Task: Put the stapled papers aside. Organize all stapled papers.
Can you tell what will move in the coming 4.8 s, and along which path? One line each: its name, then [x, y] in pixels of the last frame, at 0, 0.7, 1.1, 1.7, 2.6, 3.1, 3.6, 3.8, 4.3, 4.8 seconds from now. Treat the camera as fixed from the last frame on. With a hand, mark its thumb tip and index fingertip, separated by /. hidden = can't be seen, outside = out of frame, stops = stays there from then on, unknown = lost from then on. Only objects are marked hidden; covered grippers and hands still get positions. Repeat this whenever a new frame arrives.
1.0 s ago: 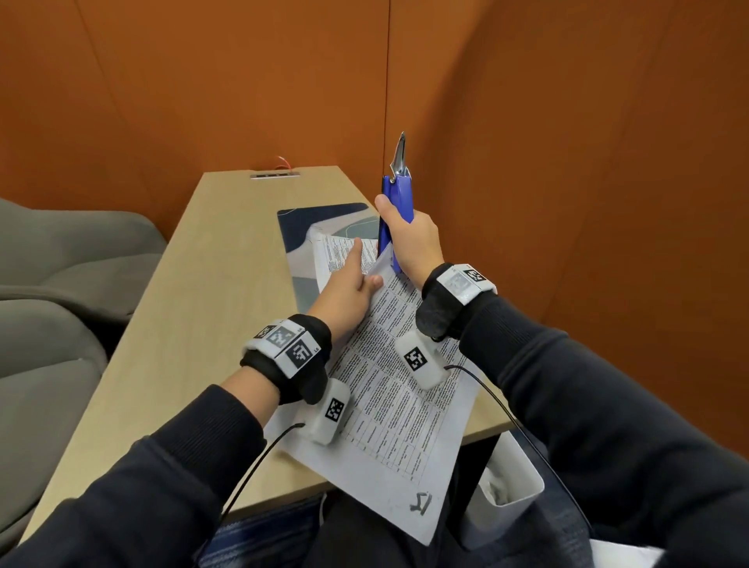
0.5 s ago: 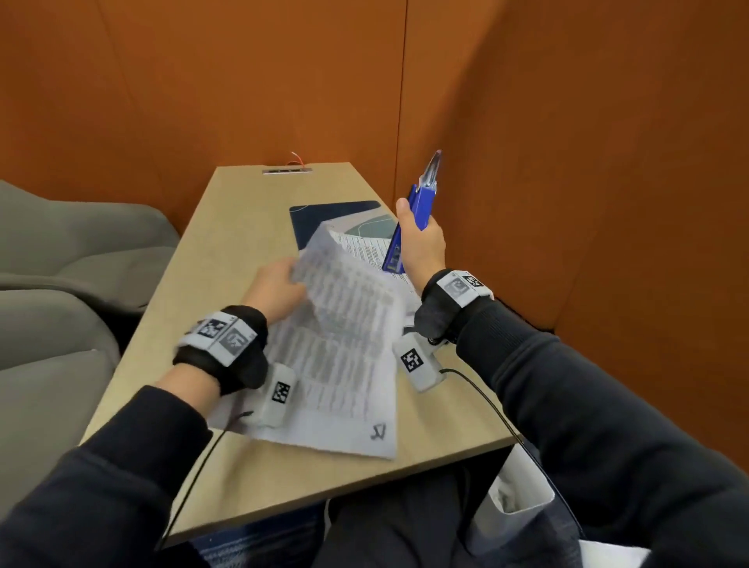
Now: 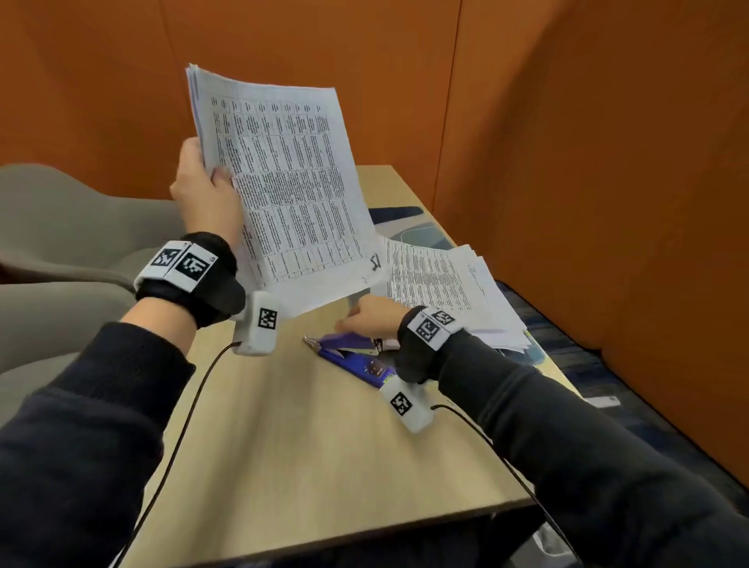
blue stapler: [355, 356] [372, 354] [372, 354] [372, 354] [372, 354] [372, 354] [372, 354] [336, 353] [432, 314] [431, 338]
stapled printed sheets: [287, 193] [426, 239] [438, 291] hidden hidden hidden hidden hidden hidden hidden
thick stack of printed papers: [445, 290] [445, 290] [446, 277] [456, 271] [556, 152] [528, 153] [324, 220] [231, 270] [336, 339] [341, 350]
left hand: [208, 169]/[211, 147] [379, 215]/[365, 221] unknown
right hand: [341, 329]/[352, 335] [469, 241]/[466, 240] [470, 284]/[474, 290] [467, 310]/[476, 303] [483, 234]/[491, 216] [486, 222]/[486, 214] [359, 304]/[370, 304] [340, 379]/[348, 360] [409, 286]/[415, 295] [403, 305]/[413, 300]

